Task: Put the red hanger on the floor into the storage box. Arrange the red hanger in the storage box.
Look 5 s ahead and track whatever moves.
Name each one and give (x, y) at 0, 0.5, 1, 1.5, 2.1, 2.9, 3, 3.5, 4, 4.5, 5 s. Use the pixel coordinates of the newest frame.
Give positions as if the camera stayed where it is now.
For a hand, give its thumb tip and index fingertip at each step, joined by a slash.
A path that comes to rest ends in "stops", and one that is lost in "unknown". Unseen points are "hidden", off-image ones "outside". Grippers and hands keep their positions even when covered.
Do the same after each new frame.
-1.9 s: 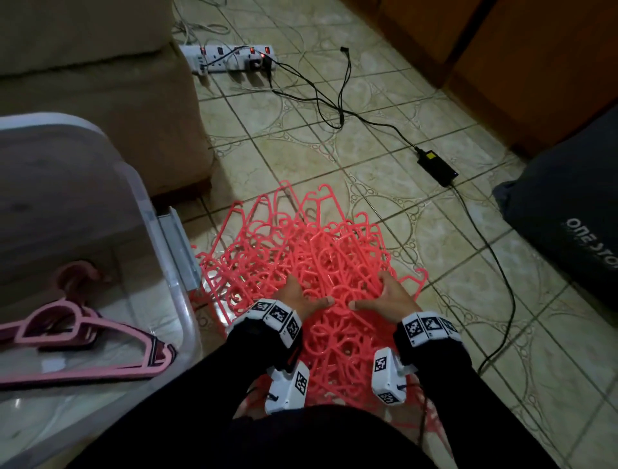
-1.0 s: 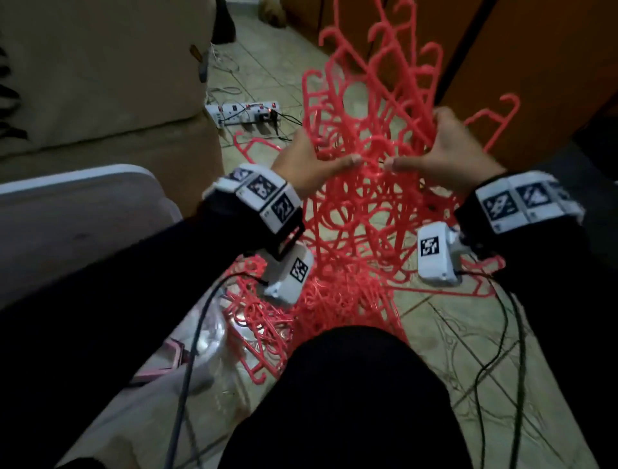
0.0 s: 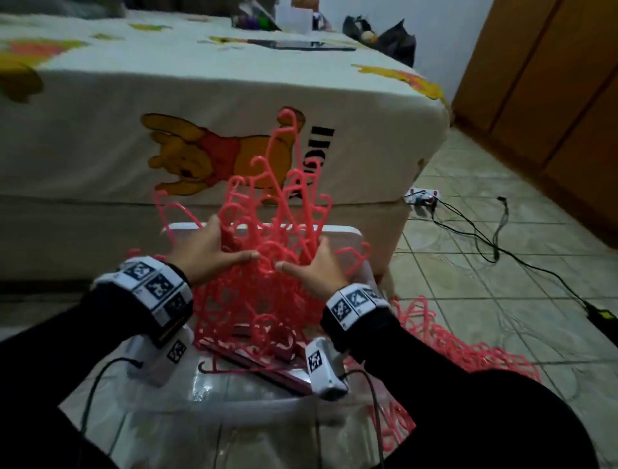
tangled bunch of red hangers: (266, 276) (249, 326) (238, 341) (239, 329) stops
red plastic hanger: hidden hidden hidden (259, 268) (248, 269) (252, 244) (263, 241) (276, 264) (240, 237) (234, 236) (219, 222)
left hand: (260, 256)/(234, 235) (238, 321)/(228, 293) (234, 306)/(230, 310) (244, 259)/(258, 257) (246, 254)/(252, 253) (237, 225)/(239, 225) (239, 225)/(241, 224) (233, 224)/(223, 202) (218, 238)/(233, 221) (214, 231)/(231, 232) (199, 214)/(214, 220)
right hand: (275, 268)/(303, 242) (278, 338)/(285, 322) (307, 330)/(307, 317) (300, 301)/(299, 287) (278, 302)/(276, 299) (283, 294)/(289, 279) (279, 278)/(281, 269) (299, 268)/(289, 271) (285, 266)/(287, 247) (233, 353)/(226, 350) (300, 291)/(294, 290)

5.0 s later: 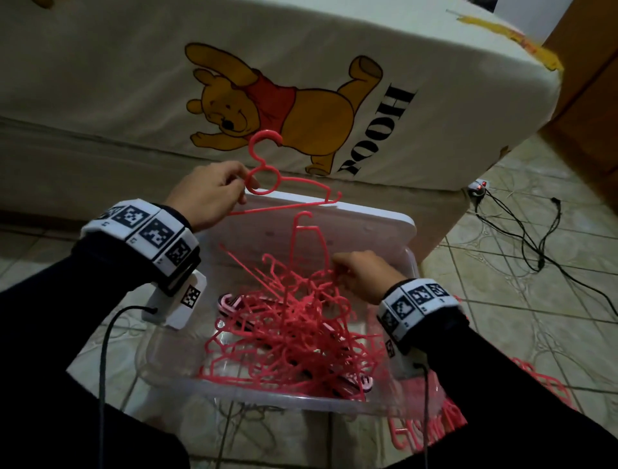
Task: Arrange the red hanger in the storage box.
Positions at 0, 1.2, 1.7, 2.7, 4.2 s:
red plastic hanger: (264, 191) (276, 187) (279, 211) (274, 201) (288, 244)
red plastic hanger: (311, 271) (320, 257) (302, 252) (311, 258) (290, 247)
left hand: (242, 177)/(259, 187) (250, 179)/(267, 184) (263, 200)/(271, 200) (254, 188)/(260, 191) (285, 221)/(276, 220)
right hand: (340, 279)/(333, 277) (352, 270)/(341, 266) (342, 243)/(346, 225) (346, 251)/(356, 242) (333, 256)/(337, 247)

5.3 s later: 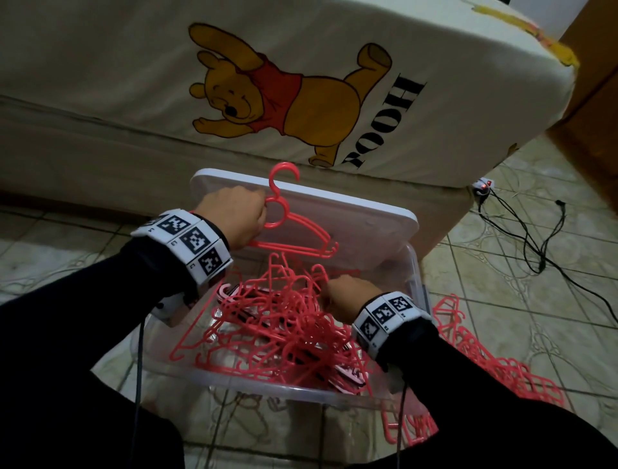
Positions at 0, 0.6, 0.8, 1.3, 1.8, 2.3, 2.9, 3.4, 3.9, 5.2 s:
red plastic hanger: (272, 222) (272, 219) (272, 222) (271, 203) (271, 196) (268, 166) (309, 220) (306, 229) (286, 228) (274, 211)
red plastic hanger: (274, 225) (274, 222) (274, 225) (273, 205) (272, 199) (272, 171) hidden hidden hidden hidden
red plastic hanger: hidden hidden hidden (311, 309) (329, 278) (311, 256) (322, 226) (309, 231) (288, 230) hidden
left hand: (265, 202)/(255, 207) (264, 200)/(254, 204) (264, 202)/(255, 207) (263, 184)/(251, 187) (262, 179)/(249, 186) (258, 152)/(249, 159) (307, 225)/(309, 222) (303, 220)/(299, 215) (280, 204)/(267, 208) (266, 186)/(255, 192)
right hand: (328, 303)/(323, 303) (342, 288)/(334, 285) (331, 292)/(328, 291) (334, 280)/(335, 285) (357, 264)/(354, 268) (327, 258)/(317, 254) (310, 231)/(309, 233) (338, 239)/(342, 218) (327, 251)/(339, 241) (313, 301)/(302, 301)

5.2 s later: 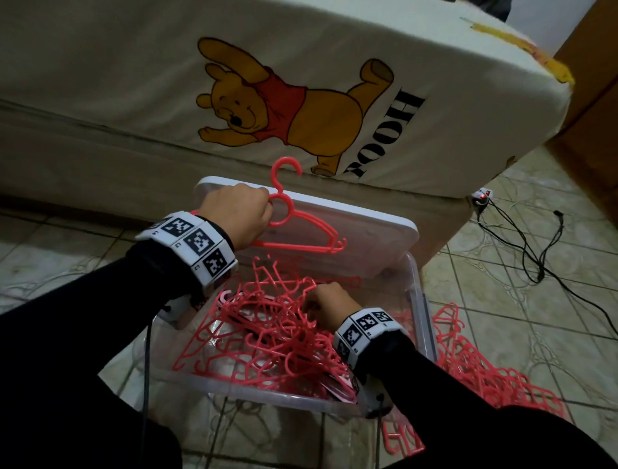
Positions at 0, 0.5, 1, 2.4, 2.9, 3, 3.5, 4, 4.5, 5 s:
red plastic hanger: (277, 219) (272, 216) (274, 203) (294, 237) (293, 223) (291, 223) (289, 197) (288, 180) (296, 201) (311, 236)
red plastic hanger: hidden (283, 298) (281, 289) (299, 241) hidden hidden hidden hidden hidden hidden
red plastic hanger: hidden hidden hidden hidden hidden (301, 301) (303, 275) (302, 269) (326, 258) (321, 239)
left hand: (270, 195)/(258, 200) (263, 192)/(252, 197) (267, 183)/(254, 189) (298, 220)/(283, 214) (298, 210)/(279, 205) (296, 210)/(277, 205) (292, 182)/(272, 186) (285, 161)/(273, 162) (297, 187)/(282, 193) (305, 235)/(299, 228)
right hand: (314, 308)/(303, 308) (299, 302)/(291, 298) (292, 290)/(290, 276) (332, 278)/(332, 277) (319, 335)/(321, 331) (313, 330)/(317, 328) (325, 281)/(324, 281) (316, 261)/(309, 232) (319, 241)/(319, 234) (325, 210)/(326, 197)

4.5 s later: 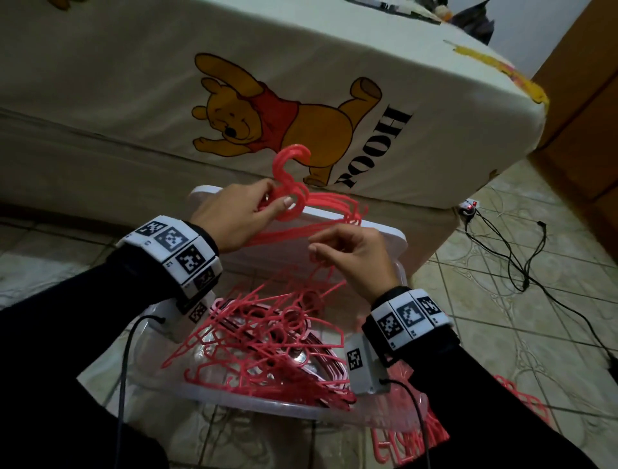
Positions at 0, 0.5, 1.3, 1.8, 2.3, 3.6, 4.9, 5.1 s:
red plastic hanger: (288, 211) (302, 245) (305, 244) (305, 254) (307, 253) (309, 254) (265, 221) (276, 224)
red plastic hanger: (317, 266) (312, 248) (315, 244) (309, 256) hidden hidden hidden hidden
red plastic hanger: hidden hidden hidden hidden hidden hidden (304, 315) (290, 269)
left hand: (289, 197)/(275, 203) (297, 244)/(291, 237) (303, 232)/(291, 233) (306, 250)/(294, 238) (302, 235)/(310, 237) (309, 250)/(301, 250) (269, 209)/(247, 206) (286, 208)/(266, 211)
right hand: (310, 250)/(310, 243) (317, 220)/(317, 207) (320, 224)/(324, 219) (332, 235)/(337, 222) (330, 247)/(335, 244) (325, 257)/(330, 239) (302, 277)/(309, 282) (342, 225)/(337, 225)

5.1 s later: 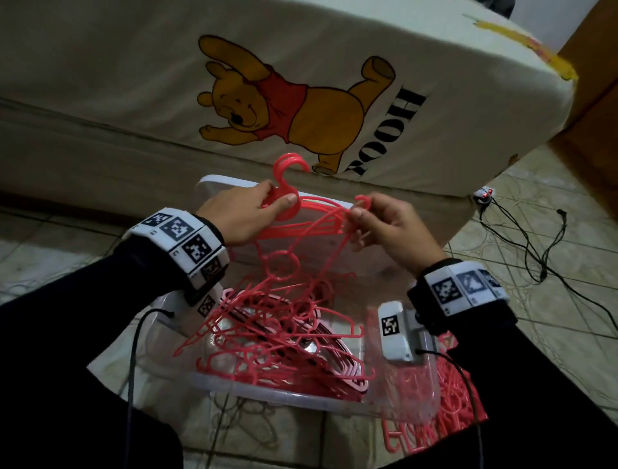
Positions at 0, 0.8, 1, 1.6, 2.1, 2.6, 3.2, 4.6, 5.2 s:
red plastic hanger: (284, 213) (302, 207) (309, 212) (274, 180) (309, 234) (302, 232) (299, 225) (299, 209) (309, 246)
red plastic hanger: (299, 259) (314, 231) (318, 236) (304, 276) (320, 235) (308, 234) hidden hidden hidden
red plastic hanger: hidden hidden hidden hidden hidden hidden (292, 343) (301, 275) (320, 246)
left hand: (294, 196)/(274, 200) (297, 201)/(292, 192) (309, 203)/(300, 203) (270, 171)/(263, 168) (306, 237)/(298, 226) (303, 231)/(289, 224) (292, 220)/(283, 217) (310, 208)/(292, 205) (310, 245)/(295, 240)
right hand: (353, 214)/(348, 214) (297, 265)/(298, 249) (283, 259)/(292, 256) (310, 296)/(308, 294) (336, 241)/(335, 232) (322, 285)/(324, 280) (308, 353)/(307, 347) (328, 237)/(327, 231) (334, 205)/(336, 209)

